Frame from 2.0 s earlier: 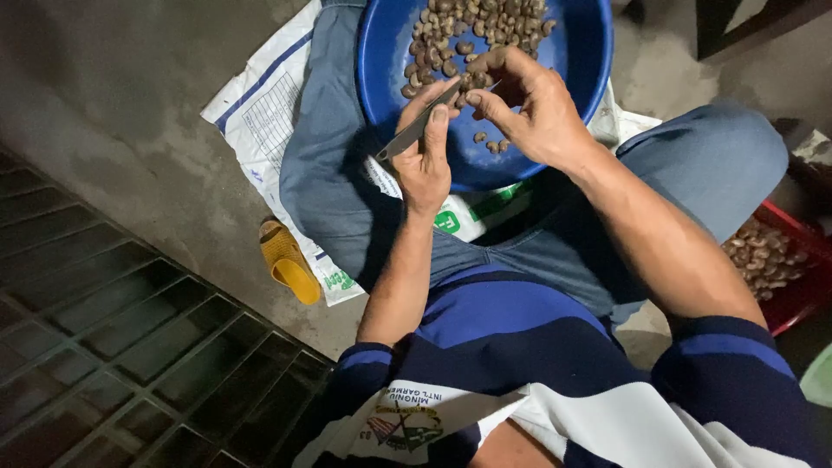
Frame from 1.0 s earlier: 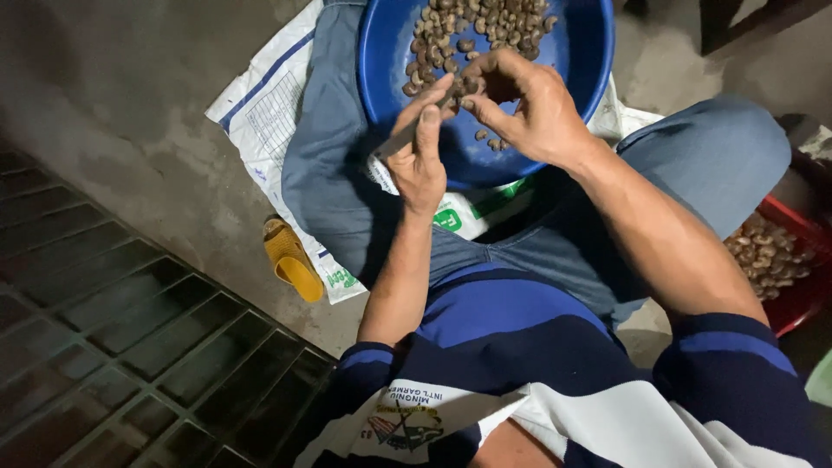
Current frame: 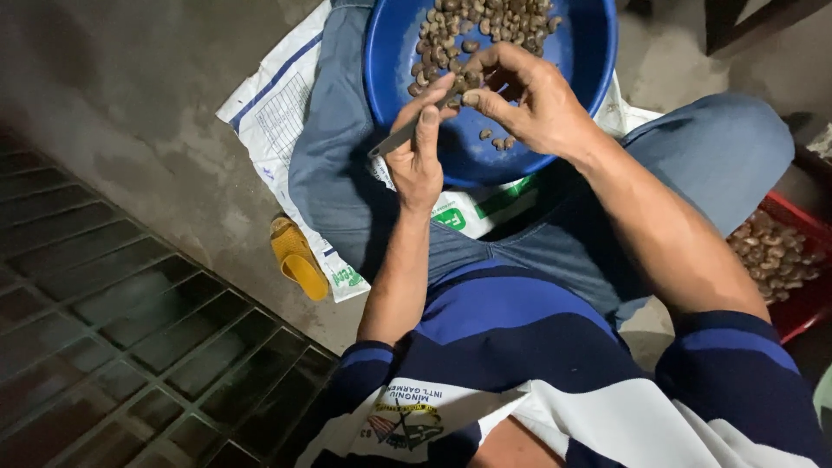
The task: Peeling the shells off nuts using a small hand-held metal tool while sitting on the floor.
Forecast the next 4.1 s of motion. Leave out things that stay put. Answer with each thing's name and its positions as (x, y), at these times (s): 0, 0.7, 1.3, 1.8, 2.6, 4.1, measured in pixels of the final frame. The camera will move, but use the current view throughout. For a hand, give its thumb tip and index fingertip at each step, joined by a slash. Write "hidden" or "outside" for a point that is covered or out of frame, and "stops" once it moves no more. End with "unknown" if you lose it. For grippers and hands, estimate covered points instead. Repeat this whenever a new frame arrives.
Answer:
left hand: (434, 115)/(442, 93) (450, 118)/(453, 103) (447, 118)/(452, 103) (449, 120)/(455, 106) (450, 119)/(453, 102) (452, 116)/(456, 97)

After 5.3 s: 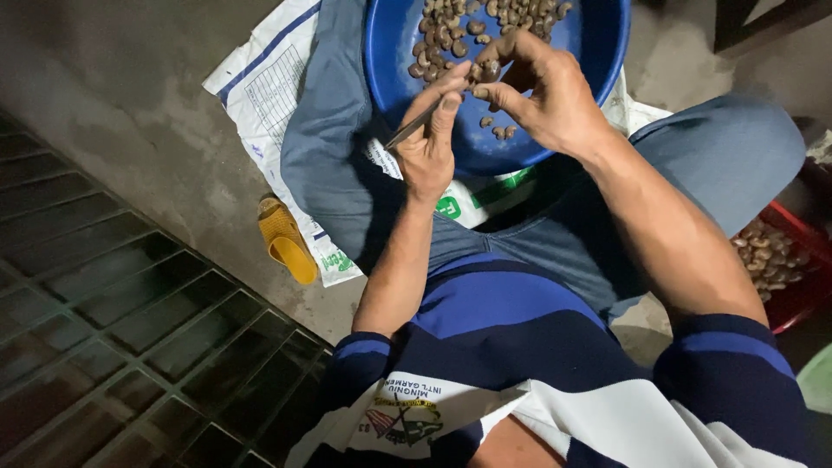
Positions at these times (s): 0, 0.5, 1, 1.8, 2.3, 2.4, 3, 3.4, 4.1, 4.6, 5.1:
small metal peeling knife: (425, 116) (414, 116) (410, 111) (424, 107) (446, 95) (456, 94) (483, 95) (461, 91) (441, 83) (430, 103) (426, 98)
brown cashew nut: hidden hidden hidden hidden hidden hidden hidden hidden hidden (500, 91) (484, 63)
left hand: (456, 104)/(462, 84) (445, 102)/(446, 86) (418, 97)/(441, 84) (436, 95)/(445, 70) (463, 90)/(468, 102) (465, 98)/(469, 104) (477, 98)/(479, 96) (471, 95)/(472, 97) (464, 83)/(467, 89) (422, 82)/(442, 76) (455, 90)/(460, 76)
right hand: (478, 93)/(484, 66) (489, 91)/(508, 69) outside (805, 155)/(809, 155) (568, 90)/(572, 77) (569, 90)/(572, 74) (564, 125)/(564, 95) (541, 118)/(541, 84) (501, 102)/(496, 74) (502, 104)/(494, 83) (485, 77)/(480, 51)

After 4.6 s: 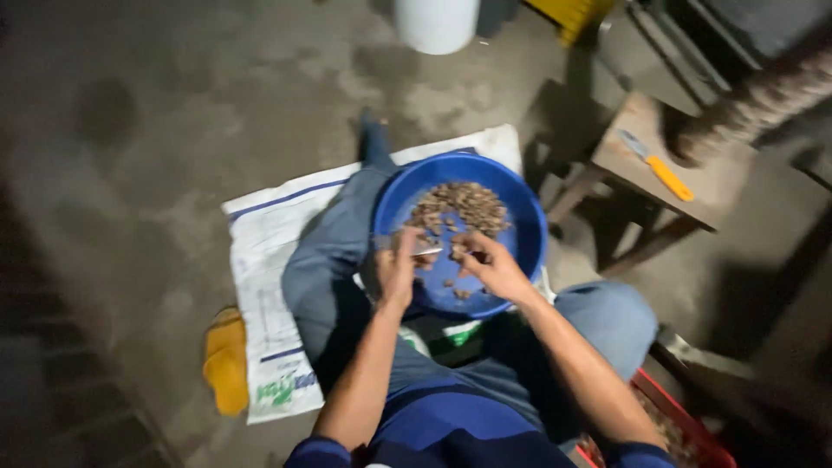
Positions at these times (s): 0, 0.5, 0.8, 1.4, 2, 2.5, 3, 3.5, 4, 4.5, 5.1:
small metal peeling knife: (410, 248) (413, 240) (411, 232) (427, 222) (419, 225) (441, 225) (441, 223) (439, 224) (435, 225) (442, 229) (442, 228)
brown cashew nut: (459, 250) (452, 228) (455, 219) (465, 207) (478, 209) (496, 206) (497, 206) (494, 207) (491, 209) stops
left hand: (407, 233)/(421, 233) (433, 238)/(437, 231) (436, 229)/(439, 218) (453, 221)/(457, 211) (461, 222)/(465, 210) (481, 228)/(485, 214) stops
right hand: (461, 258)/(455, 244) (452, 236)/(449, 221) (457, 226)/(451, 206) (469, 215)/(470, 194) (475, 225)/(480, 197) (492, 224)/(494, 192) (496, 223)/(489, 193) (497, 222)/(484, 194) (486, 226)/(492, 197) (481, 224)/(492, 205) (481, 224)/(492, 211)

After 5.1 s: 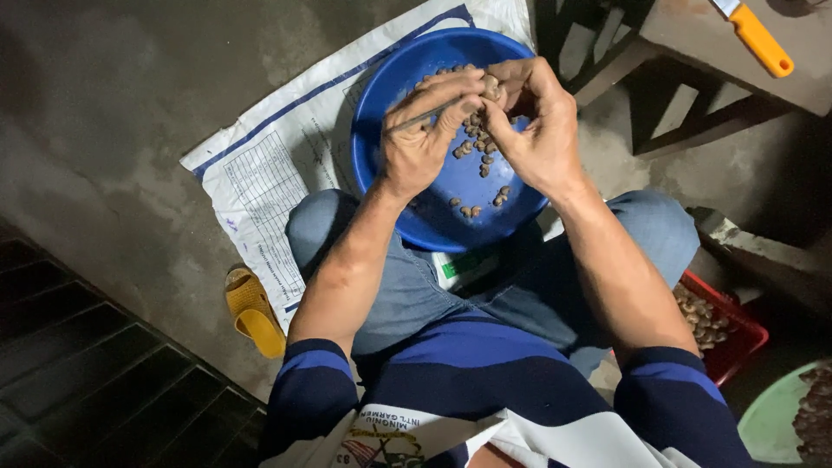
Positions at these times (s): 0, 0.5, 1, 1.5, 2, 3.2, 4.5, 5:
small metal peeling knife: (429, 113) (419, 110) (424, 113) (403, 113) hidden hidden (413, 129) (411, 130)
left hand: (477, 106)/(479, 88) (469, 104)/(472, 85) (477, 113)/(480, 90) (448, 100)/(455, 84) (426, 92)/(437, 89) (349, 98)/(344, 141) (460, 132)/(464, 115) (457, 132)/(462, 111)
right hand: (480, 104)/(493, 82) (490, 97)/(471, 78) (506, 90)/(477, 91) (572, 100)/(561, 117) (745, 261)/(734, 261) (463, 210)/(460, 204) (486, 130)/(487, 101) (489, 129)/(489, 102)

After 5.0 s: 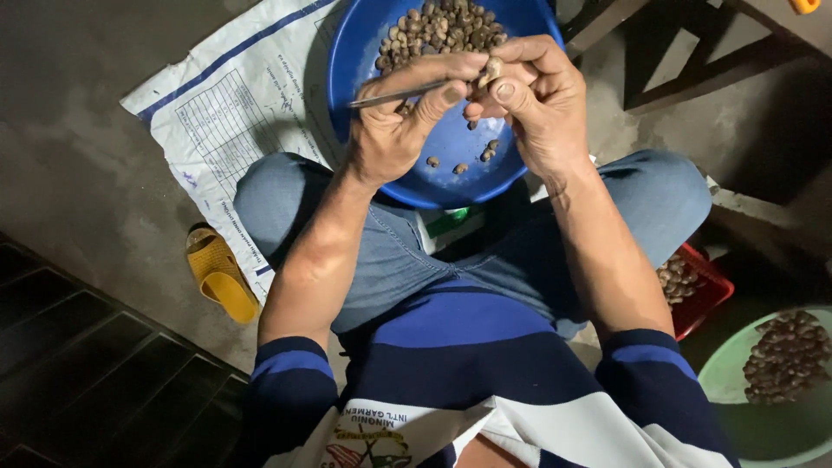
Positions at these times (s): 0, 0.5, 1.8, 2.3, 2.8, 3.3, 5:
small metal peeling knife: (406, 92) (407, 91) (402, 93) (405, 102) (409, 102) (404, 99) (406, 70)
left hand: (463, 97)/(471, 70) (462, 96)/(468, 67) (457, 94)/(459, 69) (460, 96)/(465, 72) (462, 99)/(469, 77) (458, 96)/(465, 71) (450, 58)/(457, 40)
right hand: (499, 91)/(501, 53) (489, 91)/(500, 56) (477, 95)/(505, 71) (483, 90)/(499, 62) (479, 94)/(482, 45) (475, 97)/(487, 51) (771, 179)/(808, 171)

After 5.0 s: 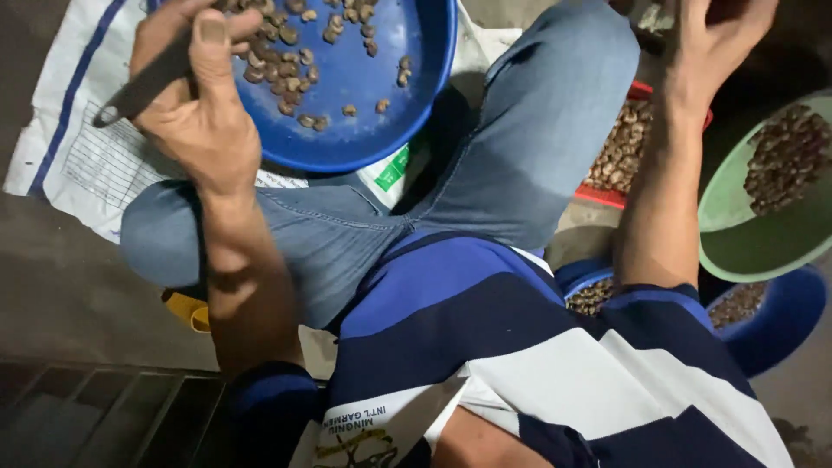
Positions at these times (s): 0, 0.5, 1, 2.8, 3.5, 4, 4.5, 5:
small metal peeling knife: (162, 72) (171, 49) (158, 51) (198, 29) (289, 81) (301, 87) (245, 28) (203, 60)
brown cashew nut: hidden hidden hidden hidden hidden hidden (289, 27) (269, 62)
left hand: (213, 29)/(207, 0) (230, 15)/outside (215, 22)/outside (228, 12)/(245, 15) (292, 103)/(289, 92) (329, 113)/(325, 103) (276, 34)/(276, 23) (250, 71)/(237, 55)
right hand: outside (615, 137)/(629, 108) (574, 140)/(587, 105) unknown

